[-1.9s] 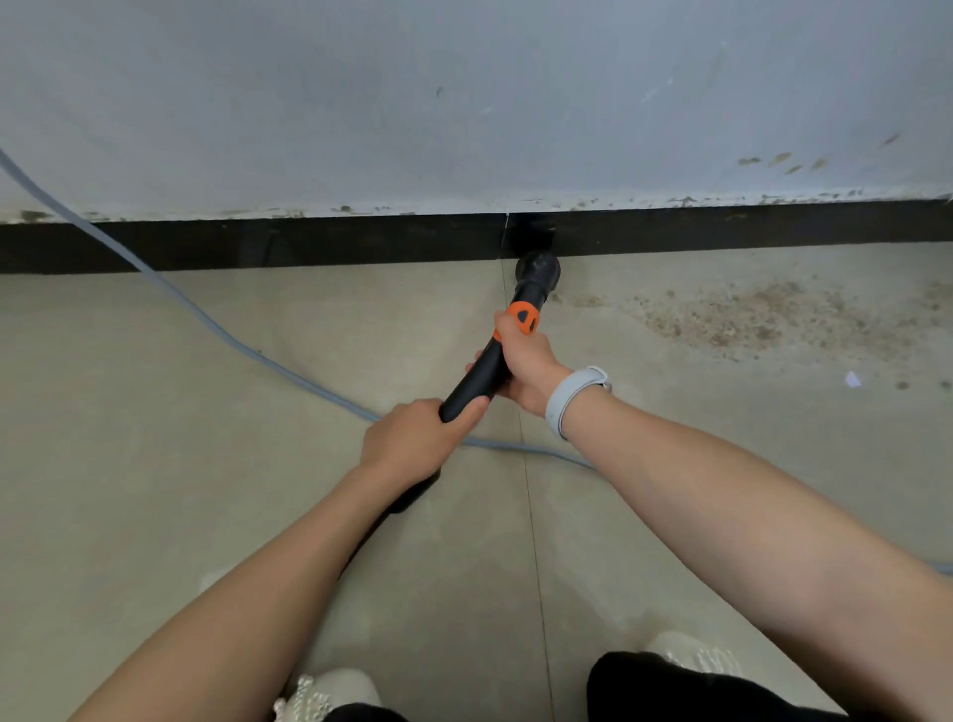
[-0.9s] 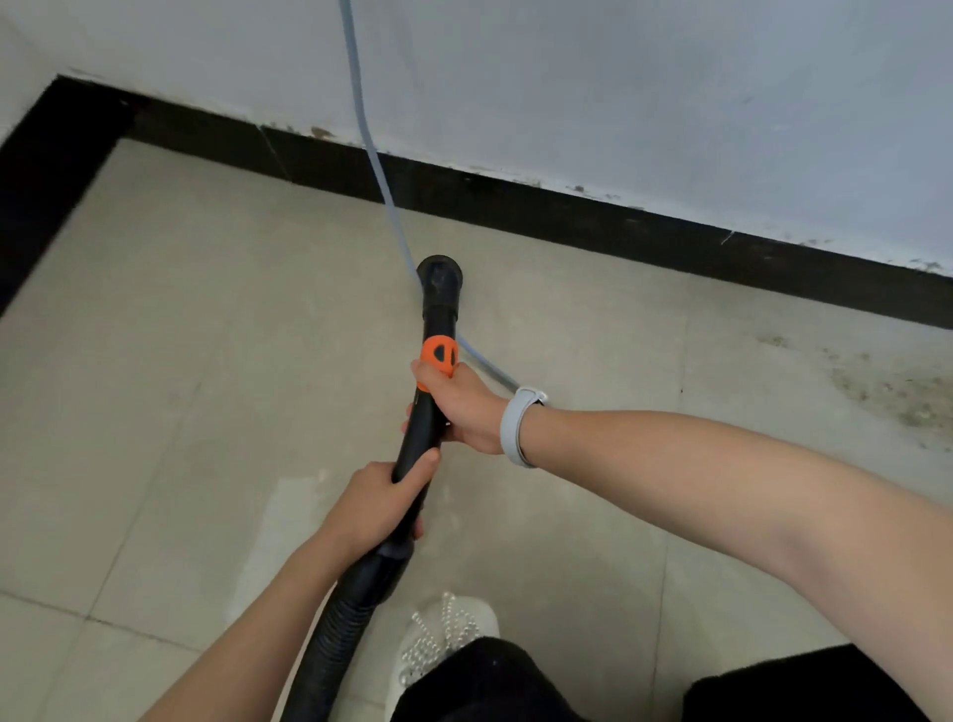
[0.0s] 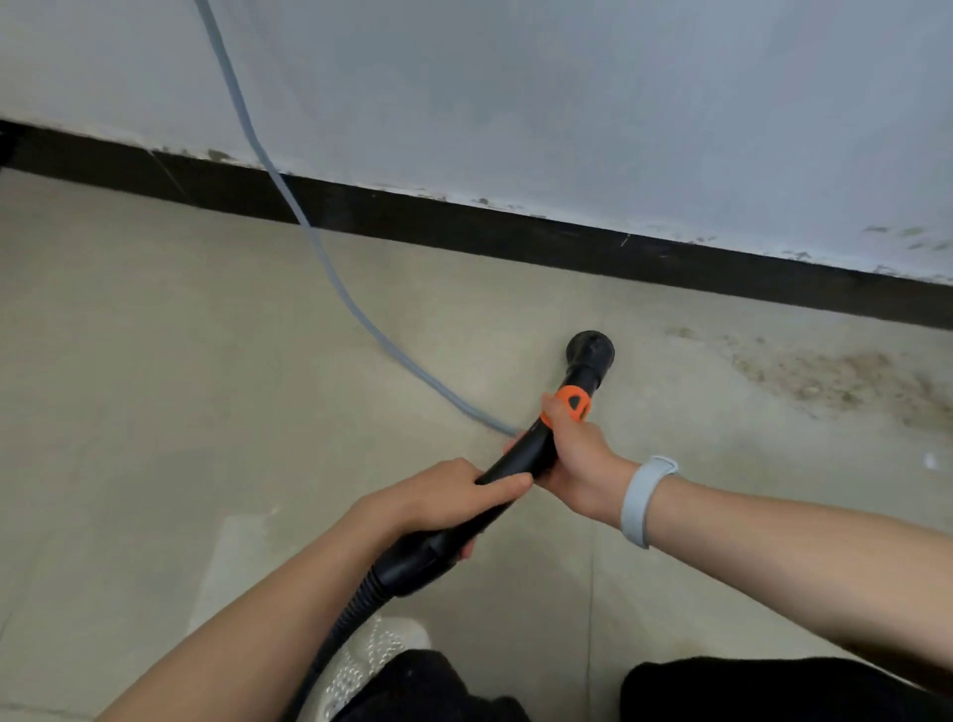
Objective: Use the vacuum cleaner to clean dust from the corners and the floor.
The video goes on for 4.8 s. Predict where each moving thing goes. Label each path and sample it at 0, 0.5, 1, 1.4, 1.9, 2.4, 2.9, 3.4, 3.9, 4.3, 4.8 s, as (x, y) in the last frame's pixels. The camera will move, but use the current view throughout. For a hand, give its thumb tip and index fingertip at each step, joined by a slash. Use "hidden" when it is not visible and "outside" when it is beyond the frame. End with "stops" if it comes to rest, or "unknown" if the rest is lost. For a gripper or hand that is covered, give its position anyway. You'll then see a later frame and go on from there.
black vacuum hose wand with orange collar and round brush: (538, 444) (563, 398) (621, 410) (648, 365) (773, 368) (885, 373) (895, 370) (741, 410) (636, 427) (698, 421) (771, 420)
left hand: (535, 479)/(485, 526) (557, 422)/(519, 463) (607, 435)/(566, 467) (634, 386)/(588, 409) (753, 385)/(704, 394) (879, 388)/(821, 394) (867, 385)/(815, 379) (710, 443)/(669, 450) (625, 466)/(596, 494) (678, 457)/(645, 476) (752, 450)/(703, 462)
right hand: (537, 403)/(535, 426) (561, 356)/(560, 373) (616, 374)/(612, 392) (648, 336)/(641, 350) (771, 346)/(767, 354) (889, 347)/(879, 357) (916, 341)/(899, 353) (769, 360)/(721, 389) (635, 376)/(630, 397) (711, 367)/(674, 397) (778, 380)/(769, 399)

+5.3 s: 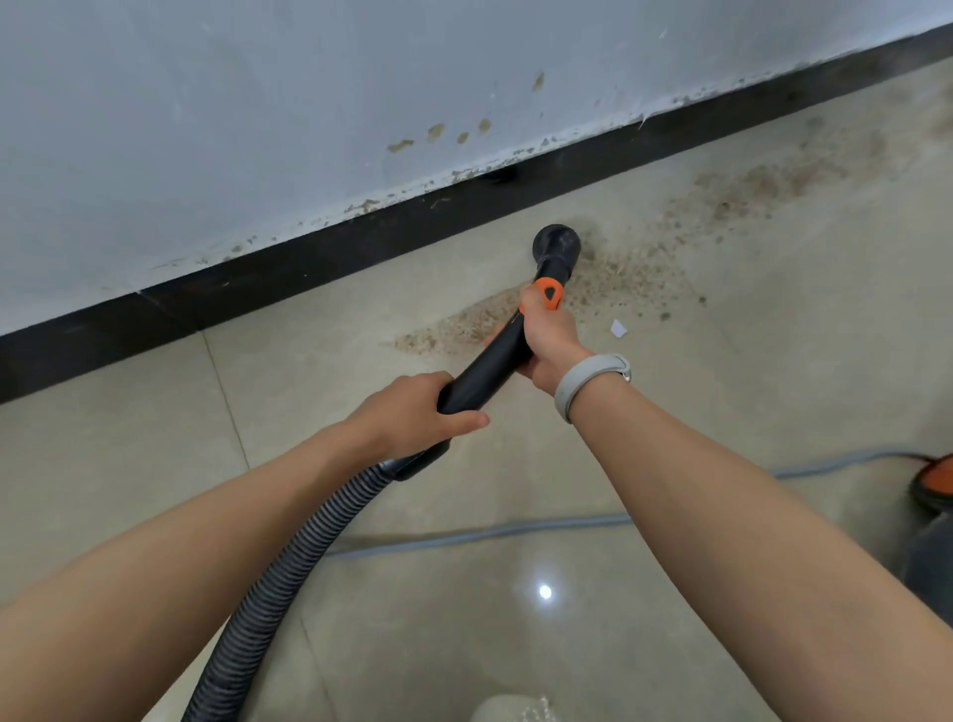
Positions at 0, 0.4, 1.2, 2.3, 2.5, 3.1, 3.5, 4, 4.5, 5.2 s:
black vacuum hose wand with orange collar and round brush: (512, 341) (581, 287) (448, 423) (426, 450) (461, 423) (564, 351) (620, 331) (604, 289) (557, 310) (462, 425)
left hand: (486, 414)/(456, 414) (548, 330)/(511, 331) (425, 494)/(389, 517) (413, 502)/(378, 541) (452, 468)/(416, 503) (545, 405)/(506, 411) (575, 389)/(541, 380) (556, 353)/(529, 326) (512, 380)/(486, 369) (450, 504)/(420, 516)
right hand: (514, 294)/(509, 314) (590, 245)/(580, 263) (437, 375)/(436, 400) (416, 401)/(421, 421) (454, 375)/(457, 396) (566, 306)/(563, 327) (631, 284)/(623, 304) (618, 246)/(608, 267) (564, 258)/(558, 282) (457, 374)/(453, 402)

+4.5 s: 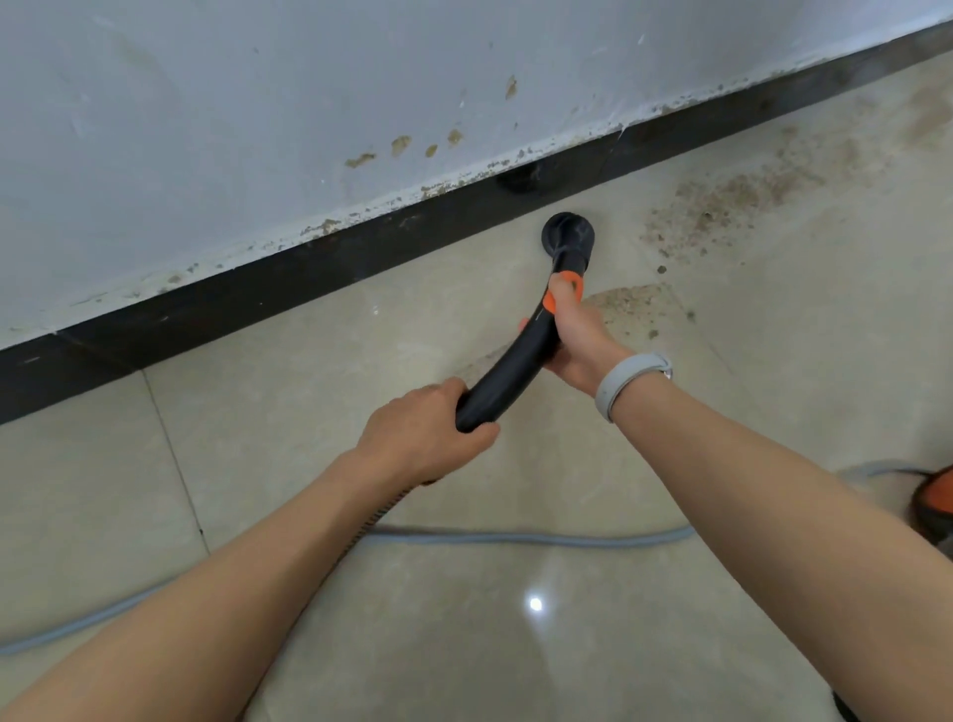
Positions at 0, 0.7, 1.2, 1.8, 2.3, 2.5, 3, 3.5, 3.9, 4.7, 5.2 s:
black vacuum hose wand with orange collar and round brush: (541, 335) (440, 470) (374, 532) (235, 674) (364, 594) (404, 532) (306, 606) (344, 582) (391, 455) (523, 453) (499, 442)
left hand: (494, 416)/(466, 403) (429, 565)/(396, 578) (360, 597)/(324, 638) (260, 695)/outside (366, 637)/(330, 679) (387, 572)/(359, 608) (293, 643)/(228, 694) (320, 622)/(256, 663) (393, 469)/(341, 525) (539, 467)/(483, 505) (507, 456)/(456, 504)
right hand: (545, 278)/(540, 303) (433, 412)/(430, 443) (391, 426)/(387, 457) (252, 542)/(267, 560) (389, 491)/(386, 517) (433, 436)/(427, 462) (360, 519)/(362, 525) (407, 510)/(400, 517) (428, 389)/(415, 407) (561, 392)/(543, 412) (533, 371)/(519, 399)

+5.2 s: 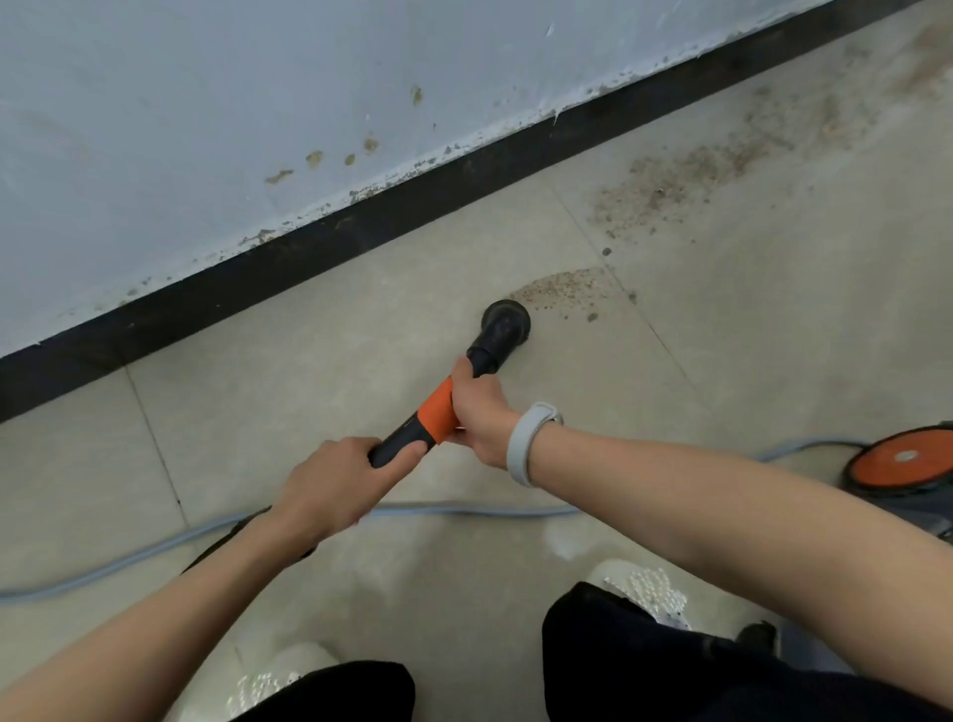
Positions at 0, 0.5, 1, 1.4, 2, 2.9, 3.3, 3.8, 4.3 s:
black vacuum hose wand with orange collar and round brush: (421, 426) (427, 401) (506, 462) (565, 423) (482, 366) (499, 383) (503, 352) (562, 365) (532, 330)
left hand: (418, 440)/(378, 480) (433, 417)/(396, 459) (505, 478)/(451, 494) (561, 433)/(506, 447) (484, 377)/(442, 412) (499, 392)/(458, 427) (503, 358)/(476, 395) (565, 376)/(525, 401) (533, 339)/(497, 368)
right hand: (456, 360)/(453, 384) (459, 337)/(455, 361) (560, 417)/(543, 431) (610, 380)/(591, 396) (513, 307)/(502, 329) (537, 321)/(528, 344) (537, 286)/(525, 312) (603, 314)/(592, 338) (567, 267)/(556, 293)

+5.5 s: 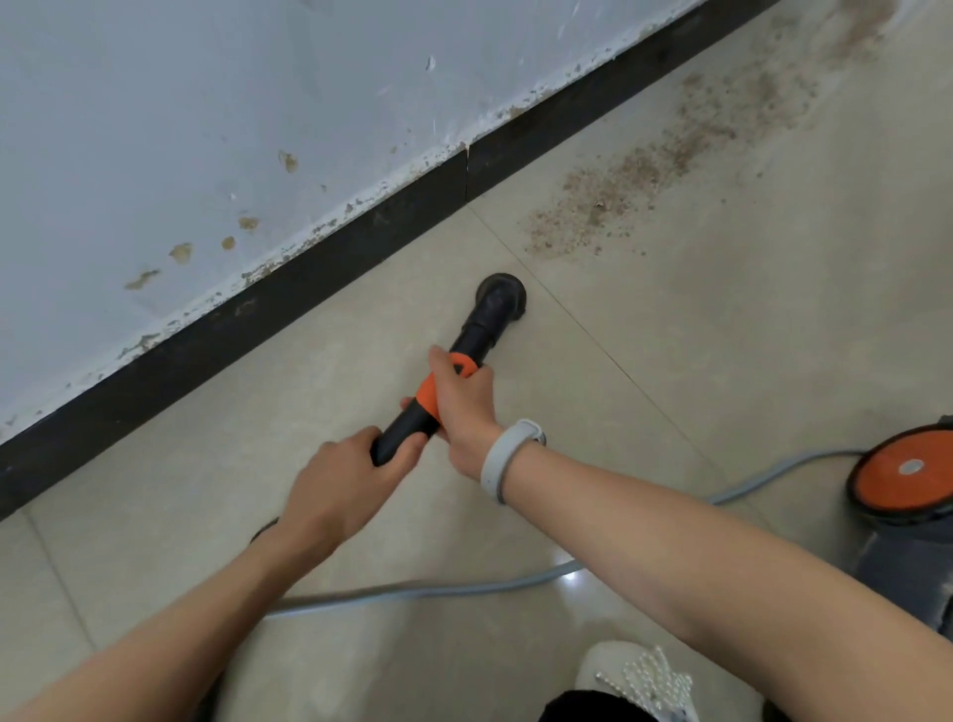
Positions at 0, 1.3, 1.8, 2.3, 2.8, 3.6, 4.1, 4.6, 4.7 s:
black vacuum hose wand with orange collar and round brush: (424, 411) (426, 344) (400, 361) (306, 478) (350, 384) (399, 426) (532, 380) (483, 304) (508, 313)
left hand: (418, 428)/(389, 464) (411, 421)/(379, 434) (380, 436)/(335, 442) (303, 584)/(277, 570) (326, 463)/(294, 474) (379, 524)/(348, 522) (489, 445)/(450, 433) (466, 363)/(423, 380) (492, 369)/(448, 384)
right hand: (427, 347)/(443, 363) (429, 273)/(433, 297) (403, 297)/(405, 317) (297, 401)/(304, 420) (366, 317)/(357, 337) (406, 353)/(404, 373) (550, 325)/(544, 341) (488, 248)/(480, 269) (522, 258)/(514, 276)

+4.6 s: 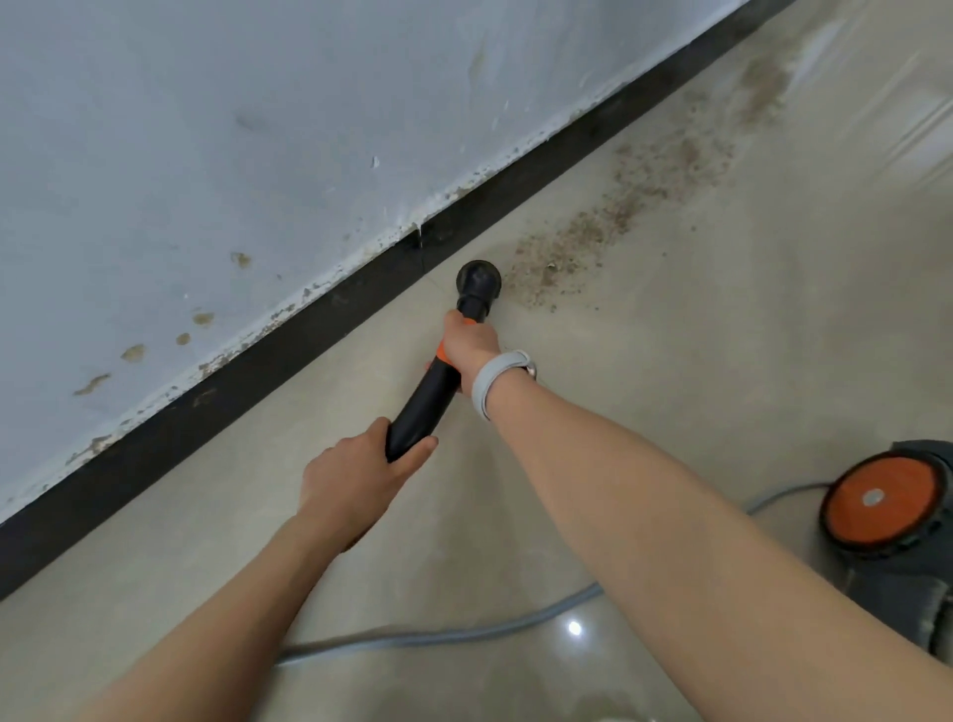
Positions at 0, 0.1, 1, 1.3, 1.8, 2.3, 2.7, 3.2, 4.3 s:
black vacuum hose wand with orange collar and round brush: (444, 372) (469, 379) hidden hidden hidden hidden hidden outside (664, 305)
left hand: (429, 435)/(388, 455) (456, 438)/(413, 457) unknown
right hand: (445, 318)/(440, 338) (479, 325)/(472, 342) unknown

